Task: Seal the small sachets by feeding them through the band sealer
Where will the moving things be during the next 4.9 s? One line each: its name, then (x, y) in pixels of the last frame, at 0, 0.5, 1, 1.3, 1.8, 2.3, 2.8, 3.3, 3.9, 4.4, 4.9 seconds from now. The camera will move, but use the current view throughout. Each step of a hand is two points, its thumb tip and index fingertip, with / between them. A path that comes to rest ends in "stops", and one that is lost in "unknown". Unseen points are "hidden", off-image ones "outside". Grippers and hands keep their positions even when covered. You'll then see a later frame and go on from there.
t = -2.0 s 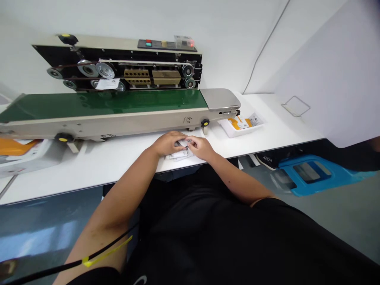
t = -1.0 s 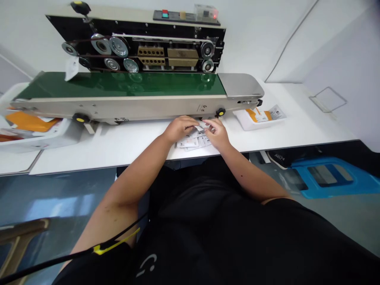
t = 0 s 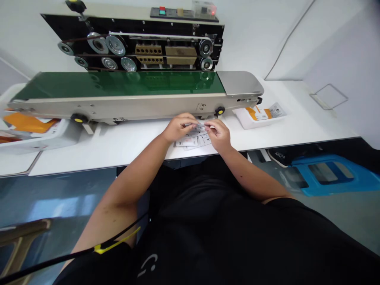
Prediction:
small white printed sachet: (201, 125) (200, 125) (199, 124) (226, 63) (211, 61) (191, 64) (63, 68) stops
small white printed sachet: hidden hidden hidden hidden hidden hidden hidden (194, 131) (195, 123) (192, 116) (200, 119)
left hand: (197, 126)/(198, 125) (193, 118)/(192, 123) (193, 119)/(192, 125) (198, 131)/(198, 127) (197, 130)/(196, 128) (197, 131)/(196, 129) (196, 140)/(200, 128) (194, 134)/(201, 127) (191, 125)/(197, 120) (191, 119)/(192, 115) (195, 123)/(195, 119)
right hand: (205, 127)/(203, 125) (207, 127)/(204, 128) (202, 127)/(202, 125) (232, 66)/(229, 73) (218, 67)/(223, 64) (203, 61)/(205, 63) unknown

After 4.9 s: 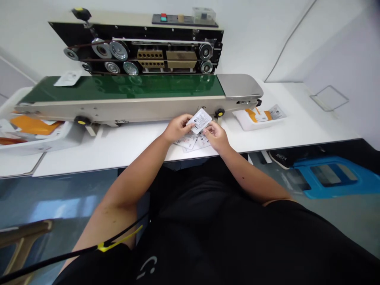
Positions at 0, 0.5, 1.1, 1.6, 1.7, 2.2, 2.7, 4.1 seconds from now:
small white printed sachet: (200, 121) (199, 124) (200, 125) (216, 89) (231, 61) (212, 66) (193, 67) (124, 67)
left hand: (195, 125)/(196, 121) (191, 122)/(193, 117) (194, 123)/(194, 124) (193, 126)/(194, 117) (193, 127)/(194, 119) (194, 130)/(195, 125) (196, 133)/(194, 134) (198, 134)/(202, 121)
right hand: (202, 130)/(202, 124) (206, 126)/(207, 124) (207, 128)/(206, 125) (224, 93)/(224, 93) (236, 70)/(235, 71) (219, 70)/(221, 66) (196, 64)/(202, 66) (199, 134)/(198, 129)

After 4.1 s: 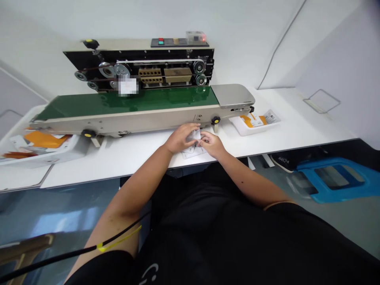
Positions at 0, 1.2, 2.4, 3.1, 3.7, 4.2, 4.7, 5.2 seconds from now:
small white printed sachet: (195, 135) (200, 130) (200, 136) (201, 137) (200, 137) (195, 144) (193, 148) (198, 108)
left hand: (197, 141)/(200, 129) (193, 131)/(191, 131) (195, 136)/(194, 133) (192, 132)/(194, 135) (195, 134)/(193, 136) (187, 139)/(190, 142) (185, 146)/(188, 148) (184, 138)/(196, 130)
right hand: (197, 141)/(197, 136) (209, 130)/(210, 133) (205, 134)/(206, 134) (205, 134)/(206, 134) (206, 135)/(206, 135) (200, 153)/(197, 135) (202, 155)/(190, 142) (206, 105)/(207, 104)

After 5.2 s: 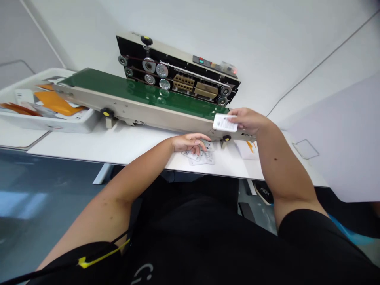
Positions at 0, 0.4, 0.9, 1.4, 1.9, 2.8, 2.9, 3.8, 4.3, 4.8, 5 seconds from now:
small white printed sachet: (225, 123) (230, 103) (215, 98) (198, 94) (147, 81) (147, 81) (147, 81) (147, 81) hidden hidden hidden
small white printed sachet: hidden hidden hidden hidden hidden (203, 151) (203, 149) (211, 146) stops
left hand: (200, 144)/(209, 141) (201, 144)/(208, 145) (201, 145)/(208, 146) (202, 147)/(207, 149) (200, 140)/(204, 142) (202, 142)/(197, 146) (202, 143)/(198, 147) (205, 148)/(205, 140) (205, 142)/(204, 141) (205, 150)/(205, 147) (206, 147)/(204, 146)
right hand: (226, 122)/(226, 121) (235, 109)/(234, 107) (220, 106)/(219, 101) (203, 100)/(201, 95) (206, 127)/(208, 122) (210, 153)/(204, 149) (209, 154)/(204, 147) (211, 148)/(211, 145) (217, 146)/(215, 144) stops

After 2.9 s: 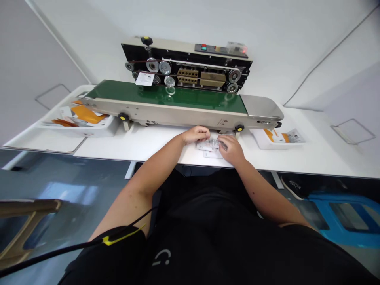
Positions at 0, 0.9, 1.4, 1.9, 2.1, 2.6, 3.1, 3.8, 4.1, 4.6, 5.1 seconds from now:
small white printed sachet: (214, 142) (225, 137) (225, 137) (225, 140) (226, 137) (225, 137) (260, 83) (228, 84) (215, 83) (150, 78) (150, 78)
left hand: (212, 136)/(208, 140) (215, 140)/(215, 132) (215, 134)/(215, 134) (216, 142)/(216, 139) (216, 139)/(214, 138) (216, 137)/(213, 136) (214, 133)/(212, 135) (215, 135)/(211, 137) (215, 136)/(210, 138) (211, 152)/(217, 141) (213, 149)/(219, 139)
right hand: (221, 146)/(215, 139) (222, 139)/(222, 137) (228, 137)/(227, 135) (226, 140)/(227, 135) (228, 139)/(226, 138) (227, 139)/(224, 136) (257, 93)/(256, 91) (235, 92)/(238, 87) (226, 84)/(231, 83) (222, 134)/(220, 128) (224, 140)/(221, 135)

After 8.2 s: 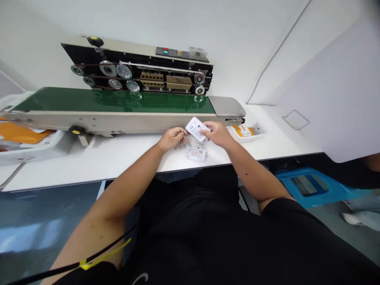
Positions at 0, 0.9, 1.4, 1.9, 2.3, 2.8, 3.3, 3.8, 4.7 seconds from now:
small white printed sachet: (197, 129) (196, 91) (178, 89) (178, 89) (178, 89) (178, 89) (178, 89) (178, 89) hidden
small white printed sachet: (197, 154) (197, 154) (195, 156) (193, 163) (203, 141) (200, 142) (194, 156) (195, 156) (194, 152)
left hand: (187, 134)/(186, 136) (188, 142)/(187, 142) (189, 142)/(188, 141) (188, 142)/(188, 141) (192, 145)/(193, 139) (193, 145)/(188, 147) (193, 147)/(193, 146) (191, 148)/(190, 152) (192, 143)/(188, 146)
right hand: (200, 130)/(200, 127) (205, 88)/(205, 90) (191, 164)/(190, 148) (200, 166)/(188, 163) (202, 145)/(201, 143) (206, 141)/(206, 146) (195, 149)/(194, 148) (194, 147)/(197, 148) (195, 144)/(197, 146)

